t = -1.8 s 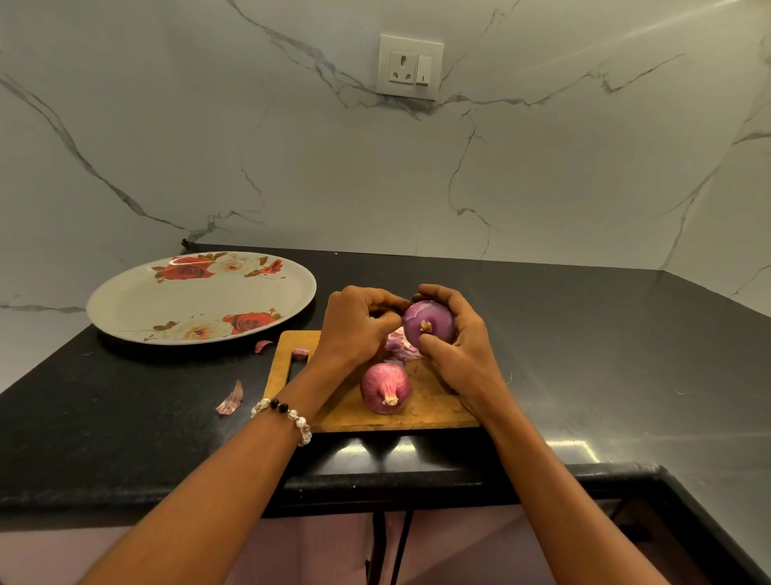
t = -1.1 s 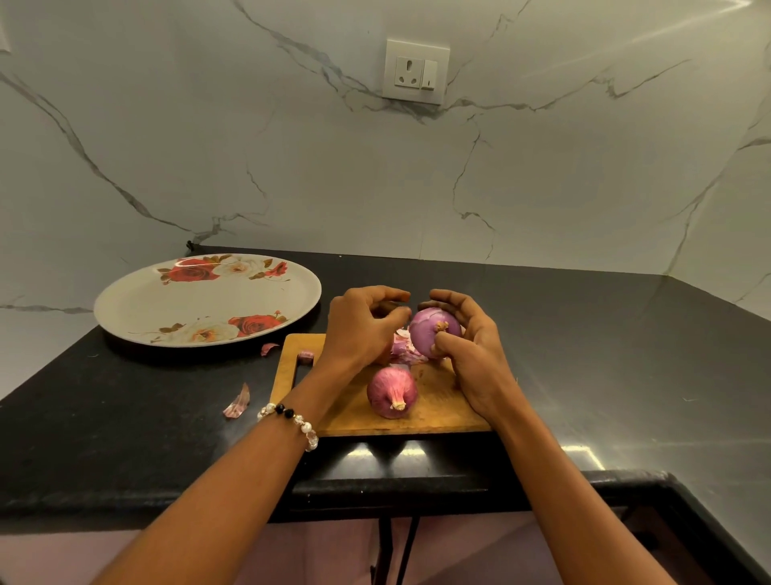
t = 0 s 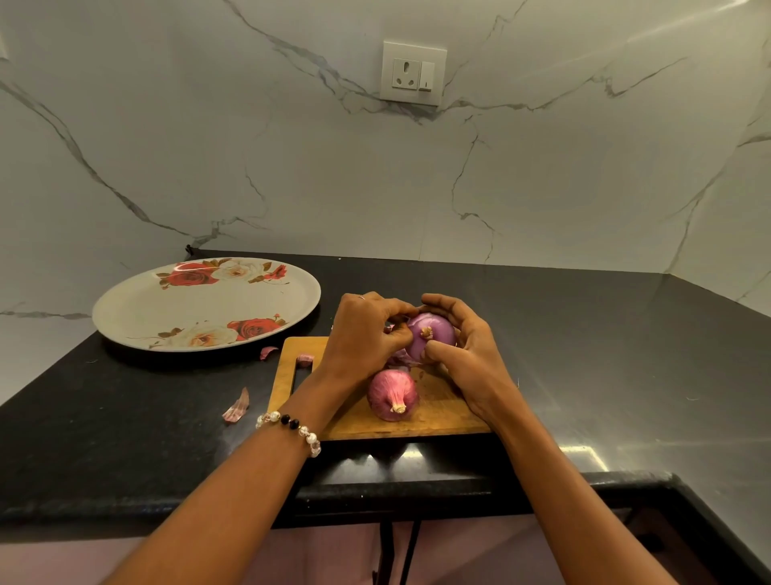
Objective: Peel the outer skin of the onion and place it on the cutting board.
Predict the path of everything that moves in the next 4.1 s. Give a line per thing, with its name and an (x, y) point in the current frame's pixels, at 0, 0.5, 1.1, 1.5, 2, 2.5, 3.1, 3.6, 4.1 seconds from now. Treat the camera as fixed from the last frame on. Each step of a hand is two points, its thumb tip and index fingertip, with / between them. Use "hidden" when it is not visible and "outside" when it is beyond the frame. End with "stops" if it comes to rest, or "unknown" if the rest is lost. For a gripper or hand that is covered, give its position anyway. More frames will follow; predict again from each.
light purple onion: (430, 337) (426, 336) (427, 330) (454, 330) (441, 334) (434, 335) (439, 330) (442, 321) (454, 316)
left hand: (414, 326)/(414, 303) (406, 318)/(406, 304) (392, 302)/(393, 294) (384, 295)/(391, 287) (414, 316)/(412, 303) (406, 318)/(409, 301) (407, 314)/(413, 307) (410, 312)/(415, 306) (420, 315)/(424, 305)
right hand: (420, 350)/(422, 302) (414, 353)/(418, 303) (421, 346)/(428, 296) (452, 339)/(449, 302) (446, 341)/(438, 299) (411, 352)/(432, 289) (416, 348)/(445, 287) (433, 330)/(452, 282) (449, 313)/(468, 279)

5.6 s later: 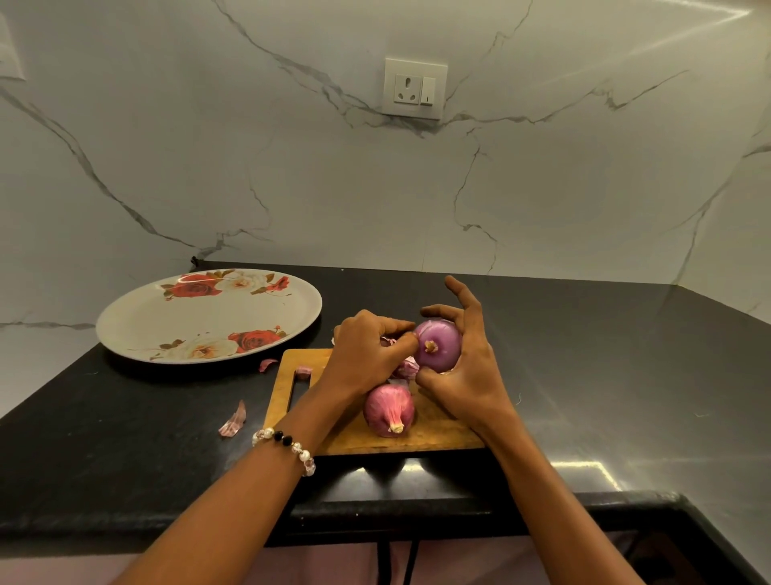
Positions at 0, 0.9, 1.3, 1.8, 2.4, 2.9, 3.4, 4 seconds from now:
light purple onion: (437, 345) (430, 350) (431, 349) (437, 343) (454, 323) (439, 328) (434, 334) (449, 337)
left hand: (417, 331)/(415, 316) (412, 333)/(411, 331) (407, 331)/(407, 329) (404, 319)/(401, 322) (405, 317)/(401, 328) (421, 328)/(419, 306) (409, 322)/(410, 308) (407, 327)/(422, 319)
right hand: (402, 364)/(445, 283) (404, 370)/(431, 287) (401, 369)/(431, 291) (418, 366)/(440, 294) (463, 332)/(449, 307) (452, 335)/(440, 303) (412, 342)/(433, 297) (446, 334)/(442, 300)

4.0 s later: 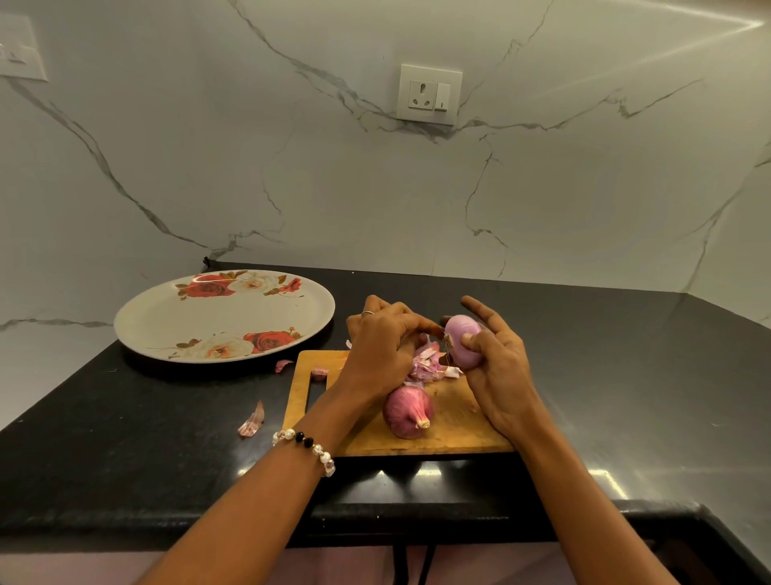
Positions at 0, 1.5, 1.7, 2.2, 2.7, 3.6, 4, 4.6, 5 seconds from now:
light purple onion: (465, 341) (456, 342) (456, 341) (453, 344) (462, 336) (453, 340) (458, 336) (450, 339) (447, 339)
left hand: (423, 331)/(438, 323) (436, 338)/(429, 332) (438, 340)/(430, 336) (437, 347)/(427, 346) (433, 327)/(435, 319) (433, 322)/(433, 312) (431, 325)/(431, 320) (418, 327)/(428, 332) (414, 327)/(424, 336)
right hand: (462, 338)/(459, 304) (465, 321)/(464, 296) (463, 322)/(468, 293) (451, 329)/(469, 289) (471, 316)/(481, 289) (461, 322)/(470, 287) (452, 328)/(466, 291) (448, 320)/(462, 290) (442, 329)/(457, 291)

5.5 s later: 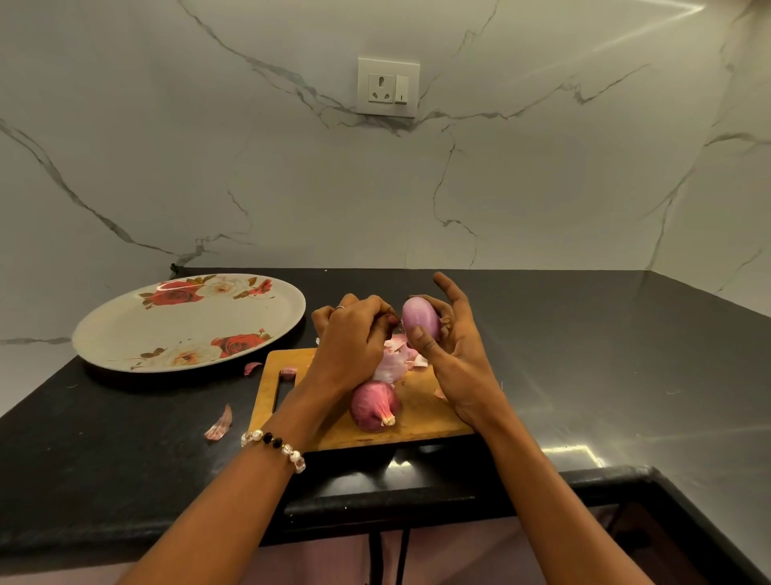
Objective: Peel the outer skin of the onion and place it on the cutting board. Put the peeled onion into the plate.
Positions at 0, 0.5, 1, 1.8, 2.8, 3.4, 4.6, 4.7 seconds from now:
light purple onion: (420, 322) (418, 326) (418, 325) (432, 318) (418, 324) (436, 315) (421, 311) (395, 279)
left hand: (382, 313)/(389, 312) (396, 328)/(394, 328) (400, 326)/(393, 330) (360, 302)/(360, 311) (401, 332)/(396, 328) (398, 321)/(393, 316) (338, 271)/(327, 265) (294, 263)/(291, 268)
right hand: (405, 328)/(434, 277) (403, 327)/(428, 278) (401, 329)/(429, 280) (439, 309)/(443, 284) (427, 312)/(434, 282) (457, 302)/(442, 286) (404, 309)/(423, 286) (373, 284)/(396, 256)

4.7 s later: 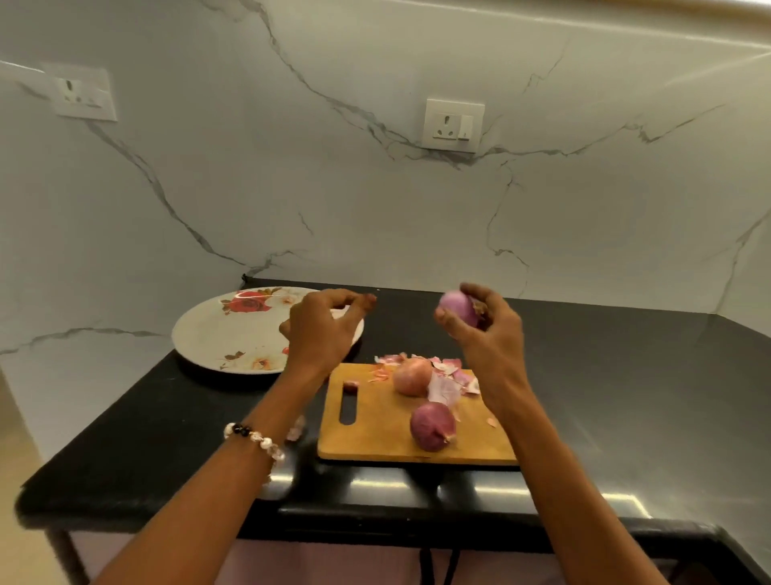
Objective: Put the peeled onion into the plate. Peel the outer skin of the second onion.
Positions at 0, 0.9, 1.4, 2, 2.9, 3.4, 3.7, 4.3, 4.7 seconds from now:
light purple onion: (458, 311) (303, 332) (310, 334) stops
pinkish-red onion with pale stem: (432, 426) (432, 426) (432, 426) (433, 414) (459, 383) (460, 387) (458, 384) (455, 395) (452, 392)
left hand: (367, 289)/(362, 293) (241, 321)/(247, 320) (387, 356)/(388, 350) (439, 417)/(435, 376) (452, 382)/(451, 352) (438, 376)/(443, 365) (442, 372)/(447, 360) (437, 375)/(440, 368) (434, 375)/(432, 375)
right hand: (436, 313)/(457, 288) (304, 314)/(326, 294) (461, 364)/(454, 352) (435, 436)/(434, 388) (451, 401)/(454, 363) (451, 409)/(452, 364) (451, 404)/(453, 360) (444, 416)/(448, 365) (444, 415)/(448, 364)

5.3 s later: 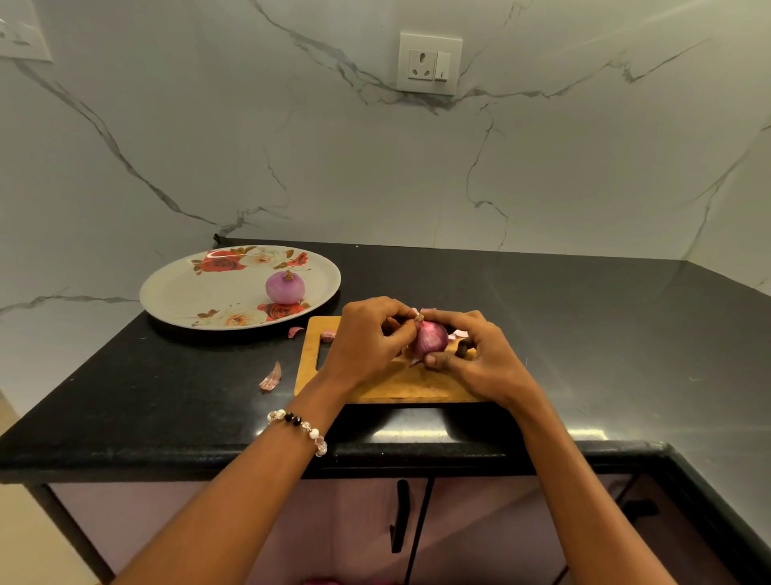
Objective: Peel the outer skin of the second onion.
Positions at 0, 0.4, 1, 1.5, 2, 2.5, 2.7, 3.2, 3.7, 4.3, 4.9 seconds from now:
left hand: (417, 320)/(417, 310) (410, 322)/(413, 316) (405, 315)/(407, 312) (398, 298)/(401, 307) (392, 307)/(405, 305) (415, 320)/(410, 318) (414, 322)/(407, 325) (414, 317)/(407, 318) (411, 311)/(401, 312) (419, 319)/(417, 305) (422, 318)/(408, 321)
right hand: (424, 360)/(424, 310) (421, 360)/(423, 311) (422, 355)/(422, 310) (431, 344)/(431, 302) (429, 345)/(428, 305) (422, 359)/(424, 312) (422, 360)/(424, 314) (419, 355)/(424, 310) (425, 354)/(424, 312) (428, 354)/(426, 304) (436, 351)/(426, 301)

